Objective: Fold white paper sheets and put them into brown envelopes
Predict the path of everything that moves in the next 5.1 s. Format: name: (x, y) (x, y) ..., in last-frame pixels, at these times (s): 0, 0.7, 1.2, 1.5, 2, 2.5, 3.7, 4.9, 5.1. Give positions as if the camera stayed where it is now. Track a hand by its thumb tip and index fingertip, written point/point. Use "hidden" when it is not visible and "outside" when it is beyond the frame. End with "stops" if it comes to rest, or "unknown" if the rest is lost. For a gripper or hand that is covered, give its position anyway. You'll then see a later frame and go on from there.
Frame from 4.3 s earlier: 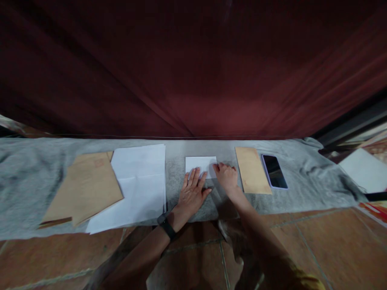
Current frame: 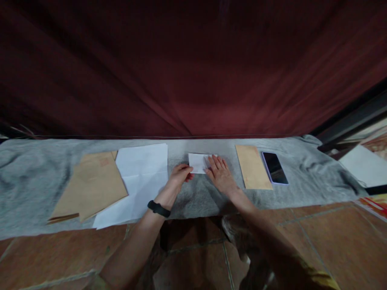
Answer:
folded white paper: (204, 164) (204, 166) (201, 175) stops
left hand: (194, 168)/(192, 170) (193, 161)/(194, 163) (193, 175)/(192, 175) (195, 176)/(194, 176) (205, 174)/(202, 163) (207, 178)/(198, 164) (199, 177)/(198, 165) (204, 189)/(197, 173) (205, 190)/(197, 173)
right hand: (205, 171)/(208, 159) (212, 159)/(207, 161) (211, 167)/(208, 158) (199, 177)/(201, 164) (202, 177)/(201, 165) (206, 174)/(208, 162) (203, 179)/(205, 165) (208, 177)/(209, 164) (211, 173)/(211, 162)

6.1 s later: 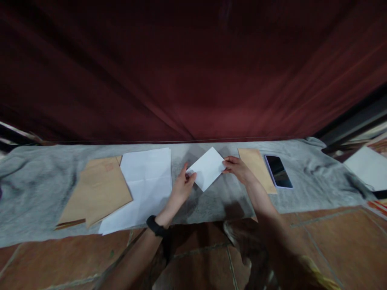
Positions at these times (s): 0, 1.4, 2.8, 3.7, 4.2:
folded white paper: (206, 168) (206, 179) (217, 157) (206, 178) (207, 181)
left hand: (195, 174)/(191, 165) (210, 197)/(211, 183) (202, 171)/(203, 165) (196, 176)/(194, 173) (194, 178)/(191, 168)
right hand: (221, 163)/(223, 164) (202, 181)/(199, 170) (231, 157)/(229, 152) (220, 176)/(217, 173) (224, 176)/(222, 173)

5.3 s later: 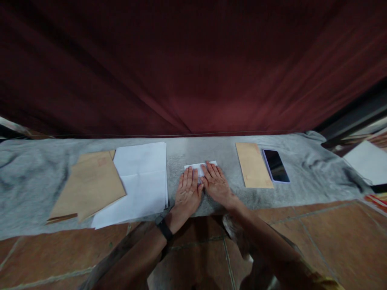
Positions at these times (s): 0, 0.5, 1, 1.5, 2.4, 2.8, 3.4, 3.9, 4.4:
left hand: (199, 185)/(195, 171) (199, 188)/(193, 171) (193, 186)/(194, 171) (195, 187)/(198, 175) (199, 179)/(194, 166) (195, 179)/(187, 166) (192, 179)/(185, 167) (191, 180)/(188, 167) (197, 185)/(194, 171)
right hand: (203, 179)/(202, 167) (211, 177)/(213, 165) (214, 176)/(217, 163) (200, 181)/(199, 169) (205, 180)/(204, 168) (208, 178)/(213, 165) (214, 177)/(217, 165) (208, 179)/(209, 165) (204, 183)/(205, 169)

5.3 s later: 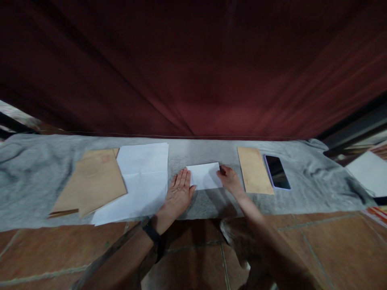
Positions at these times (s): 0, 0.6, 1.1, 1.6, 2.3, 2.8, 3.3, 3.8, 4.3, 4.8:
folded white paper: (204, 176) (205, 172) (201, 172) (205, 165) (209, 169) stops
brown envelope with red print: (100, 181) (100, 181) (100, 181) (100, 181) (94, 181) (100, 180) (107, 177) (114, 174) (145, 187) (152, 190)
left hand: (193, 186)/(190, 172) (187, 172)/(185, 167) (191, 173)/(190, 175) (195, 177)/(193, 178) (107, 193)/(80, 192) (98, 191)/(80, 196) unknown
right hand: (219, 172)/(217, 173) (219, 168)/(218, 169) (215, 173)/(216, 174) (219, 168)/(220, 171) (226, 169)/(223, 169) (224, 169)/(222, 172) stops

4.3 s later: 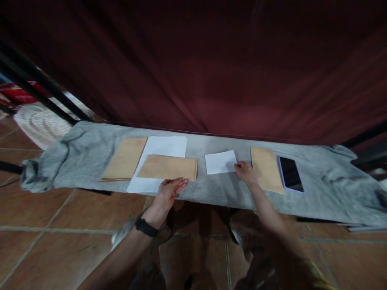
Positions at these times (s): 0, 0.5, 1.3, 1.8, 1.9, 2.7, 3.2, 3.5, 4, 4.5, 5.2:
folded white paper: (221, 162) (221, 163) (221, 164) (220, 163) (220, 164) (219, 164) (219, 163) (219, 163) (219, 168) stops
left hand: (186, 180)/(183, 179) (195, 183)/(194, 177) (189, 185)/(195, 162) (213, 185)/(216, 169) (214, 186)/(216, 172) (217, 187)/(216, 174) (221, 170)/(220, 158) (221, 172)/(219, 162) (221, 178)/(220, 167) (224, 173)/(223, 161) (219, 177)/(217, 164)
right hand: (236, 166)/(233, 169) (236, 167)/(234, 170) (235, 167)/(234, 172) (235, 167)/(234, 171) (235, 167)/(234, 171) (231, 161)/(232, 160) (219, 169)/(217, 159) (232, 161)/(233, 155) (234, 166)/(232, 167) (236, 165)/(235, 164) (219, 166)/(221, 158)

